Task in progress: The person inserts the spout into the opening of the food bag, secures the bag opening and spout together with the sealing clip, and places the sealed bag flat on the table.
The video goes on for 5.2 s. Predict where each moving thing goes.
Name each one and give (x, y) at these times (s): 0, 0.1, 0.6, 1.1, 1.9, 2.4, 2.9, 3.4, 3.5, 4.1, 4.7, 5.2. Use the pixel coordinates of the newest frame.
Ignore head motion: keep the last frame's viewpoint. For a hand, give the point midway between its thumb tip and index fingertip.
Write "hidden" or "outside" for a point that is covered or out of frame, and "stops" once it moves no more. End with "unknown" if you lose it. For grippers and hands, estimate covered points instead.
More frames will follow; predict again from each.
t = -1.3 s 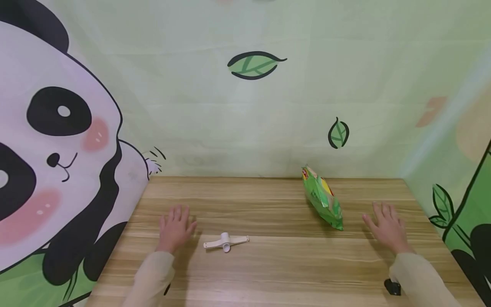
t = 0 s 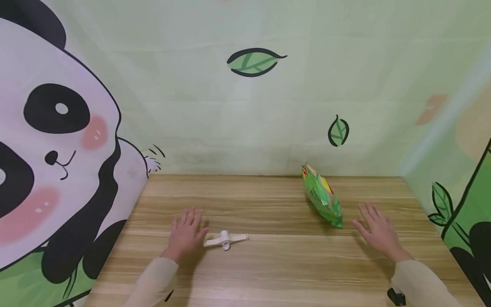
left hand: (205, 214) (207, 214) (212, 217) (215, 221) (220, 223) (221, 225) stops
right hand: (345, 209) (344, 209) (340, 210) (338, 212) (332, 219) (327, 223) (322, 224) (318, 227) (316, 227) (307, 228) (299, 232) (294, 233)

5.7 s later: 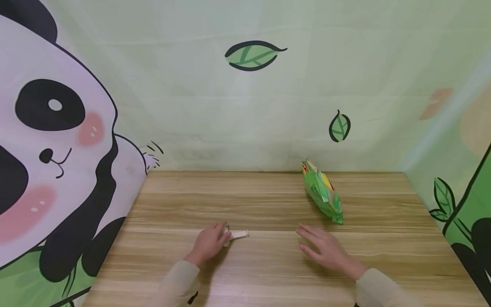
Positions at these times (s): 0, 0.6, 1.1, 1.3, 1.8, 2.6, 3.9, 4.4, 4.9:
cream sealing clip: (233, 235) (233, 235) (232, 235) (232, 235) (233, 235) (236, 238) (243, 242) (246, 243) (250, 243)
white capped spout: (226, 238) (226, 238) (226, 236) (226, 236) (226, 235) (231, 234) (240, 236) (242, 237) (245, 238)
left hand: (227, 221) (225, 220) (226, 224) (226, 224) (227, 224) (232, 226) (240, 229) (242, 230) (246, 230)
right hand: (291, 232) (290, 233) (290, 234) (290, 235) (289, 235) (289, 236) (287, 237) (284, 240) (281, 241)

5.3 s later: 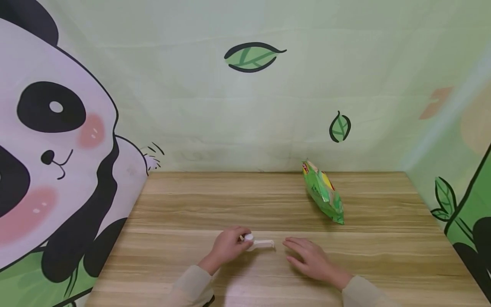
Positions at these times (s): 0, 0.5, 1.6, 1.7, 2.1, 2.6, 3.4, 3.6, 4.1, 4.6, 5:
cream sealing clip: (253, 245) (256, 246) (260, 249) stops
white capped spout: (249, 239) (252, 240) (257, 244) stops
left hand: (249, 232) (252, 233) (256, 236) stops

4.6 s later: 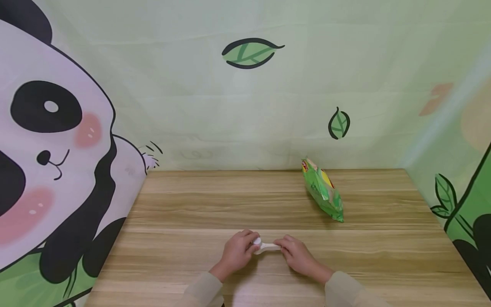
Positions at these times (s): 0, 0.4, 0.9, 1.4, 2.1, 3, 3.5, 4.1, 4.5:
cream sealing clip: (261, 247) (261, 248) (259, 250) (261, 251) (262, 253) (264, 255) stops
white capped spout: (258, 243) (257, 243) (256, 244) (258, 247) (259, 249) (262, 252) stops

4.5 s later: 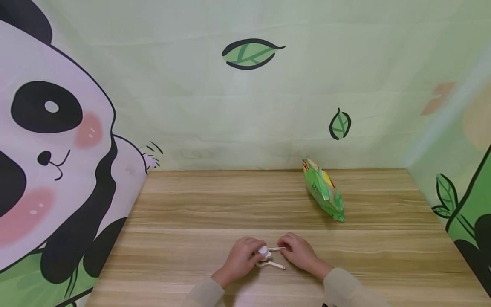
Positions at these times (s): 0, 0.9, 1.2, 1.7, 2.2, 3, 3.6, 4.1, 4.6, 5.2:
white capped spout: (265, 252) (262, 246) (261, 240) (260, 236) (259, 233) (260, 229) (259, 227) (258, 225) (257, 224) (255, 222)
left hand: (262, 242) (259, 236) (258, 231) (257, 227) (257, 225) (258, 222) (256, 219) (255, 217) (255, 216) (253, 214)
right hand: (274, 241) (276, 236) (276, 233) (278, 226) (280, 219) (280, 202) (279, 196) (279, 187) (280, 182) (285, 175)

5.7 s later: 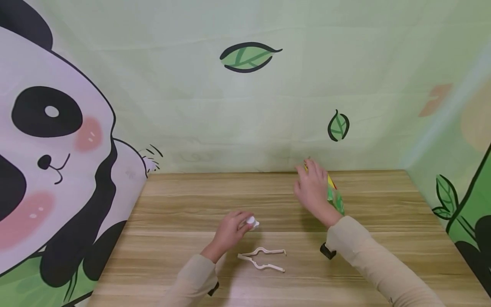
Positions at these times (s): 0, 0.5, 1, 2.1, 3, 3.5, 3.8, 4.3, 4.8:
green chip bag: (332, 191) (336, 192) (339, 192) (320, 193) (318, 199) (312, 204) (308, 210) (305, 216) (305, 217)
right hand: (291, 172) (296, 170) (302, 170) (313, 166) (310, 173) (305, 179) (302, 183) (297, 188) (295, 190)

